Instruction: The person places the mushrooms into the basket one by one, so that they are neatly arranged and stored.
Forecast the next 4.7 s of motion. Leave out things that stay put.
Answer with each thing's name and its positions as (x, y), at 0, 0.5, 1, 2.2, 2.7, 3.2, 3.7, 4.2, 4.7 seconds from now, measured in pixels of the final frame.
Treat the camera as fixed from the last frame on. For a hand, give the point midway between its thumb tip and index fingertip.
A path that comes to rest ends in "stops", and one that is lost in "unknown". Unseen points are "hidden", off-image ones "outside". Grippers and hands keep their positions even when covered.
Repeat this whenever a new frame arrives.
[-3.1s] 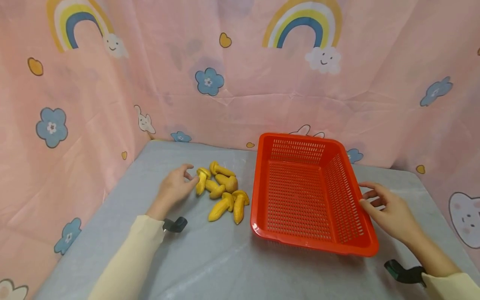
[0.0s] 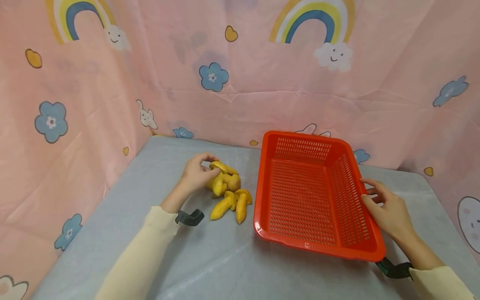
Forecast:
yellow mushroom: (217, 178) (233, 173) (242, 162) (277, 154) (287, 161) (289, 165) (288, 170) stops
left hand: (226, 165) (238, 160) (248, 150) (285, 142) (296, 150) (299, 155) (297, 161) (295, 161) (293, 161)

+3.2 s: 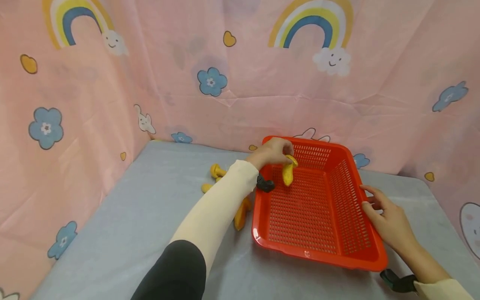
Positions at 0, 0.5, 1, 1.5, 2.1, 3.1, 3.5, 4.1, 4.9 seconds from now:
left hand: (299, 160) (297, 166) (295, 165) (293, 165) (298, 158) (277, 150) (266, 156) (259, 165) (255, 187)

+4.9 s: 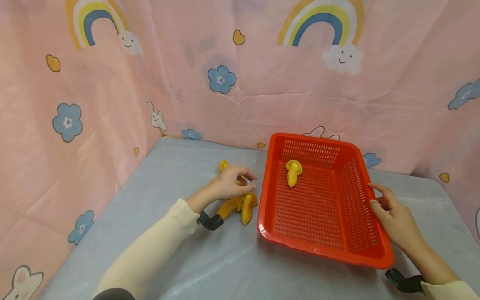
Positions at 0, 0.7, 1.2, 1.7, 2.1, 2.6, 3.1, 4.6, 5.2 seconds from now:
yellow mushroom: (247, 208) (247, 208) (246, 208) (245, 208) (248, 208) (243, 200) (244, 188) (290, 160) (308, 164)
left hand: (262, 184) (260, 192) (260, 194) (260, 193) (261, 191) (255, 183) (252, 172) (296, 142) (316, 147)

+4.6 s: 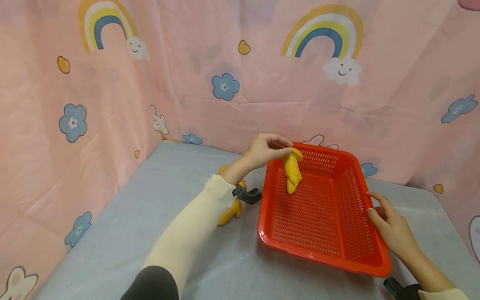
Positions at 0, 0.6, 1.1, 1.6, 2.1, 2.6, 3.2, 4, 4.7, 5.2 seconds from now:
yellow mushroom: (293, 166) (309, 170) (313, 173) (312, 183) stops
left hand: (297, 149) (316, 154) (322, 159) (323, 170) (323, 172) (321, 173) (321, 176) (321, 166) (300, 163) (274, 173)

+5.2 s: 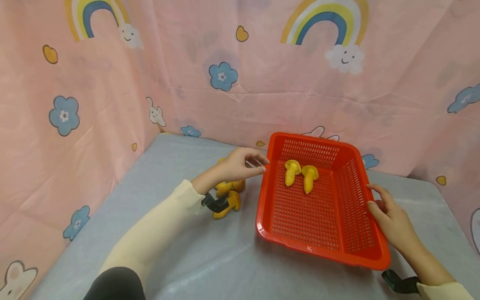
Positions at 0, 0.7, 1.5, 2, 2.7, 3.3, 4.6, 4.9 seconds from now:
yellow mushroom: (227, 207) (227, 207) (227, 206) (227, 207) (230, 204) (228, 193) (242, 170) (249, 165)
left hand: (273, 167) (250, 195) (245, 198) (246, 197) (247, 191) (241, 177) (249, 152) (256, 148)

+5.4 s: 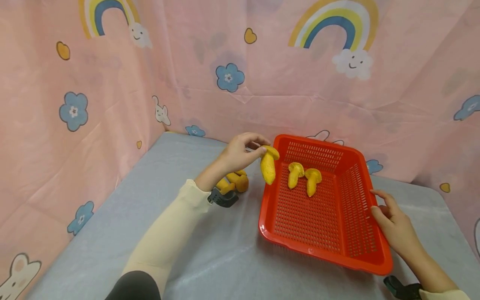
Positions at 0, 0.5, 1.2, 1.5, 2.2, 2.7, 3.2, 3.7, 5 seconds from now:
yellow mushroom: (269, 165) (284, 166) (312, 164) (323, 167) (334, 180) (337, 184) (333, 187) stops
left hand: (274, 148) (290, 149) (317, 148) (327, 150) (342, 165) (346, 170) (344, 175) (345, 177) (351, 164)

